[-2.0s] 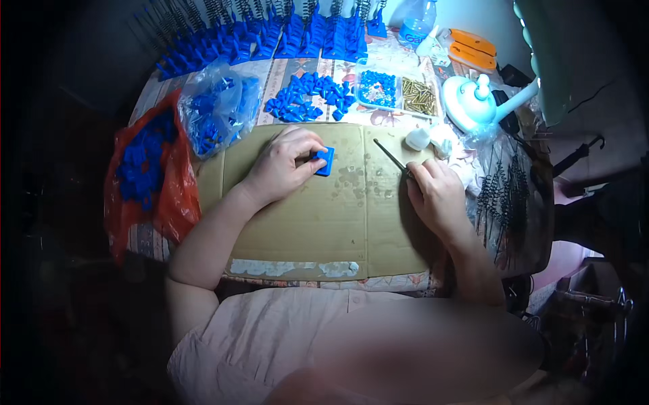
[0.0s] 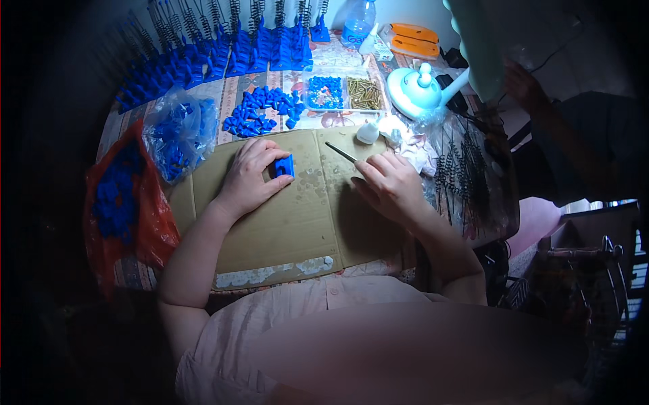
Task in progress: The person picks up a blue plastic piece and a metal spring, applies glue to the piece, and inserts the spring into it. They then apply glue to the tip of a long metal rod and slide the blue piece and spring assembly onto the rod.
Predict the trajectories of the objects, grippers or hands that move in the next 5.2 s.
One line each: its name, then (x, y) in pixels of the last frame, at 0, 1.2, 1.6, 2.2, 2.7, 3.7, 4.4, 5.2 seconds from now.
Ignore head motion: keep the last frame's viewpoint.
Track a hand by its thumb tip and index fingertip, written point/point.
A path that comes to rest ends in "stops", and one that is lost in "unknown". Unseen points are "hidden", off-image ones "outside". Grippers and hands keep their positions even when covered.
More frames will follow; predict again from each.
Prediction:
black coiled spring rod: hidden hidden hidden hidden (484, 124) (503, 118) (484, 143) (466, 159)
right hand: (358, 184)/(361, 167) (459, 155)/(460, 149) (467, 157)/(474, 159) (469, 137)/(475, 138) (478, 132)/(484, 137) (500, 125)/(500, 135) (470, 156)/(473, 151) (468, 163)/(468, 153)

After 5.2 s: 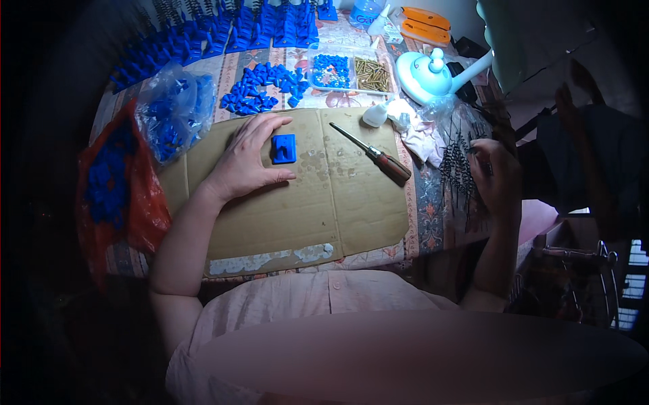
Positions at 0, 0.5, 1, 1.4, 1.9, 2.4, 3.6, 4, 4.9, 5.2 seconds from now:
black coiled spring rod: (477, 152) (376, 150) (279, 98) (307, 56) (322, 74) (310, 69) (313, 68) (304, 68) (277, 53) (278, 51)
small white glue bottle: (375, 115) (375, 115) (375, 115) (375, 115) (383, 138) (370, 153) (364, 156) (373, 149) (387, 116) (377, 118)
left hand: (283, 169)/(287, 122) (344, 175)/(354, 176) (279, 105)/(295, 96) (306, 58)/(314, 46) (323, 84)/(328, 68) (312, 74)/(316, 61) (315, 74)/(322, 65) (308, 68)/(314, 62) (275, 49)/(285, 42) (276, 50)/(285, 37)
right hand: (478, 156)/(480, 146) (384, 183)/(390, 173) (393, 139)/(401, 116) (373, 127)/(384, 113) (384, 152)/(379, 132) (375, 166)/(366, 141) (370, 167)/(365, 148) (378, 160)/(369, 141) (384, 122)/(390, 107) (378, 125)/(384, 110)

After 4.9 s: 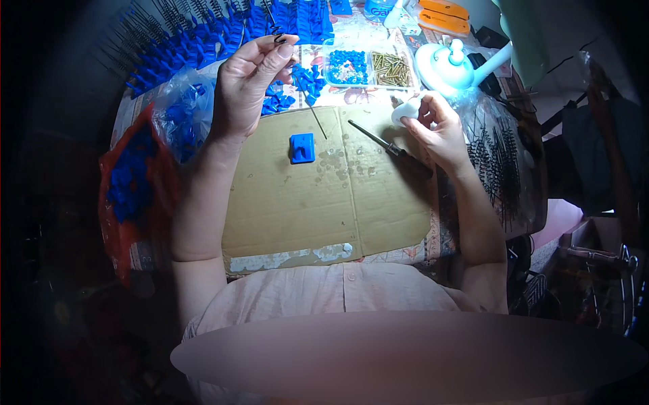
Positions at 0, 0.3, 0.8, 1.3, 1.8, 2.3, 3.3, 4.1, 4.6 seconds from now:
black coiled spring rod: (285, 53) (286, 51) (290, 53) (356, 92) (401, 119) (435, 131) (446, 128) (455, 109) (459, 111)
left hand: (282, 50)/(293, 41) (283, 51)/(293, 36) (291, 50)/(297, 40) (359, 114)/(350, 88) (348, 99)/(345, 73) (304, 88)/(303, 82) (350, 60)/(348, 56) (320, 132)/(323, 127) (324, 140)/(326, 135)
right hand: (404, 118)/(410, 102) (399, 121)/(404, 105) (415, 119)/(434, 96) (361, 146)/(355, 131) (357, 145)/(356, 140) (369, 142)/(366, 135) (375, 137)/(376, 131) (394, 121)/(390, 114) (393, 126)/(387, 117)

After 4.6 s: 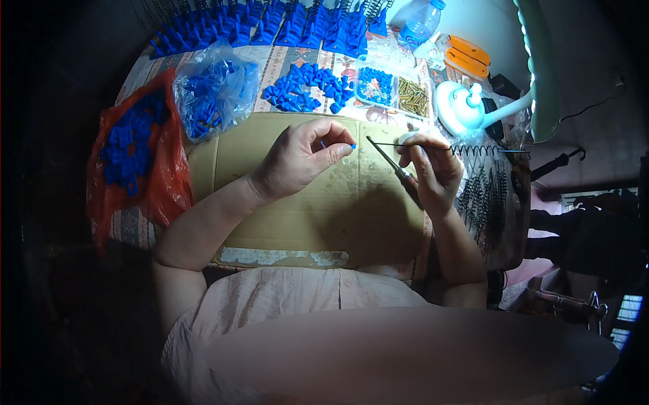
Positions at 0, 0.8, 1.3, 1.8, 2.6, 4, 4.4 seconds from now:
black coiled spring rod: (473, 150) (476, 172) (471, 179) (468, 180) stops
tiny blue plastic cap: (354, 146) (362, 159) stops
left hand: (346, 149)/(348, 145) (351, 163)/(355, 158) stops
right hand: (412, 151)/(409, 142) (404, 165)/(408, 158) (399, 168)/(405, 164) (398, 168)/(402, 163) (398, 167)/(402, 164) (396, 169)/(400, 164) (394, 170)/(397, 164)

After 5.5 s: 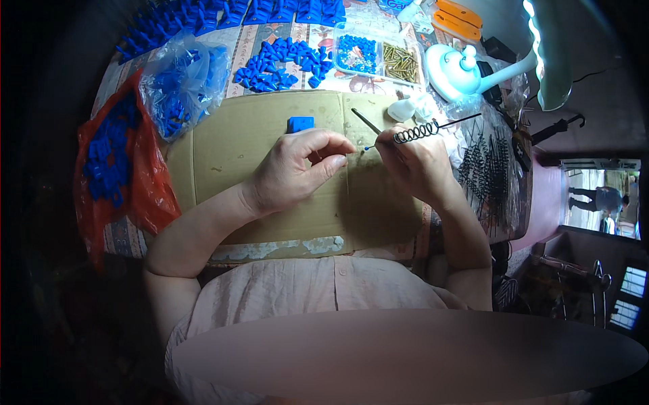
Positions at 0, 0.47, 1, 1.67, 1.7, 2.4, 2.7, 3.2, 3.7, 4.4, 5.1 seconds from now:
black coiled spring rod: (417, 133) (413, 132) (417, 129) (409, 131) (409, 131) (388, 130) (379, 130) (379, 139) (380, 141) (377, 138) (382, 141)
left hand: (339, 158)/(349, 148) (345, 172)/(352, 166) (351, 191)/(355, 186) (352, 196)/(356, 189) (352, 196)/(356, 189) (353, 163)/(360, 150) (392, 138)/(392, 115) (393, 142)/(389, 132) (394, 145)/(389, 137) (396, 152)/(400, 129) (391, 157)/(403, 130)
right hand: (383, 148)/(388, 147) (379, 148)/(386, 149) (382, 147)/(386, 146) (381, 147)/(389, 145) (381, 147)/(388, 145) (376, 145)/(384, 143) (371, 146)/(382, 146) (369, 151)/(374, 147) (370, 155)/(371, 148) (375, 150)/(378, 143) (375, 150)/(382, 145)

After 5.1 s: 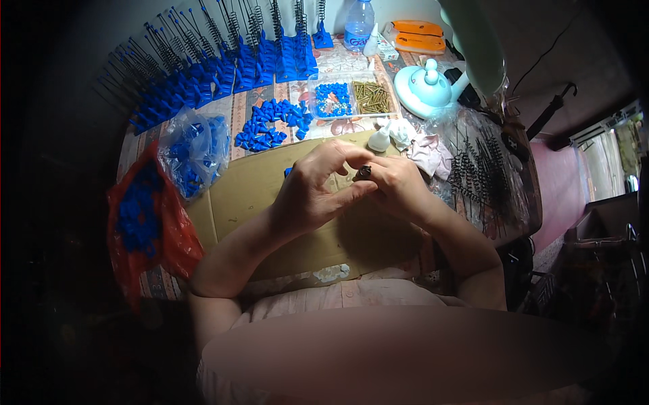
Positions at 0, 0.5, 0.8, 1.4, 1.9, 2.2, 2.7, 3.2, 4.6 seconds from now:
black coiled spring rod: (364, 173) (370, 165) (376, 164) (377, 167) (378, 168) (370, 171) (366, 169) (366, 167) (361, 146)
left hand: (364, 185)/(367, 160) (305, 309)/(292, 289) (276, 305)/(292, 306) (261, 317)/(282, 326) (287, 298)/(286, 300) (288, 242)/(275, 223) (297, 210)/(298, 173) (340, 172)/(349, 152) (319, 91)/(329, 91)

